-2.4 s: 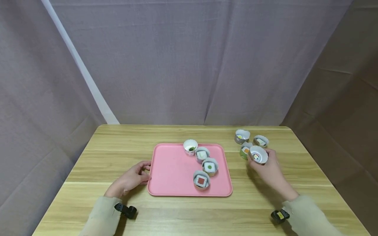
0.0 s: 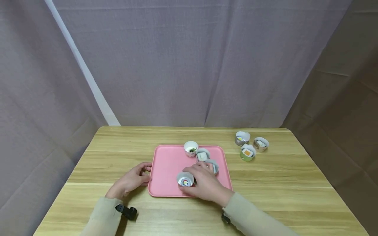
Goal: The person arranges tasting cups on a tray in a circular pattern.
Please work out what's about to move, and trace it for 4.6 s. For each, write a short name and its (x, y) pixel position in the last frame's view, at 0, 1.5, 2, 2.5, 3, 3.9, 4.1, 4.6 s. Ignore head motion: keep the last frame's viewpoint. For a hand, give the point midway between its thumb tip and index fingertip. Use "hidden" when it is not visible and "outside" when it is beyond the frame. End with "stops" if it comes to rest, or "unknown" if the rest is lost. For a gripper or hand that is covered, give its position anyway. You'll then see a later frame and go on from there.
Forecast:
right hand: (188, 180) (255, 147) (254, 151) (251, 153) stops

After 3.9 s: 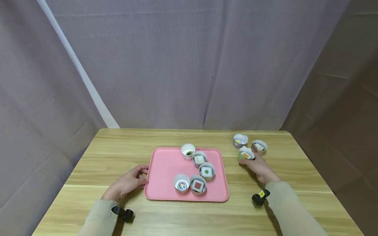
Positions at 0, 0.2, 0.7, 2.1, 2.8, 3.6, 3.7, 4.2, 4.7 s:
green paper cup with orange-centered sushi: (246, 155) (246, 155) (246, 155) (198, 159) (177, 165) (172, 166) (171, 167) (173, 172) (169, 175)
right hand: (250, 156) (249, 156) (249, 155) (201, 160) (182, 164) (178, 167) (178, 168) (175, 168) (175, 170)

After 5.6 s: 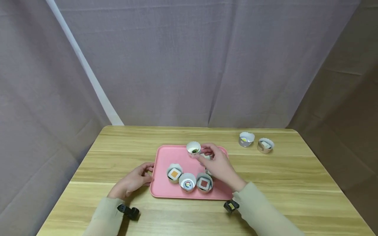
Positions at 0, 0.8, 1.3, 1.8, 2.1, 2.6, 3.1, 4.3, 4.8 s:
brown paper cup with pale sushi: (265, 146) (265, 146) (266, 145) (266, 145) (266, 145) (265, 146) (266, 146) (261, 141) (237, 138)
right hand: (204, 150) (257, 144) (272, 143) (269, 144) (267, 144) (269, 145) (268, 146) (263, 140) (239, 138)

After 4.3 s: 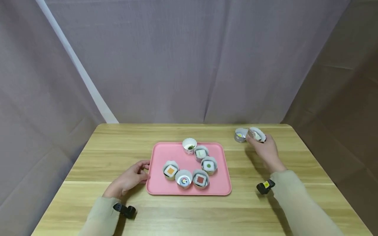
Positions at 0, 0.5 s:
brown paper cup with pale sushi: (256, 136) (233, 135)
right hand: (258, 136) (234, 134)

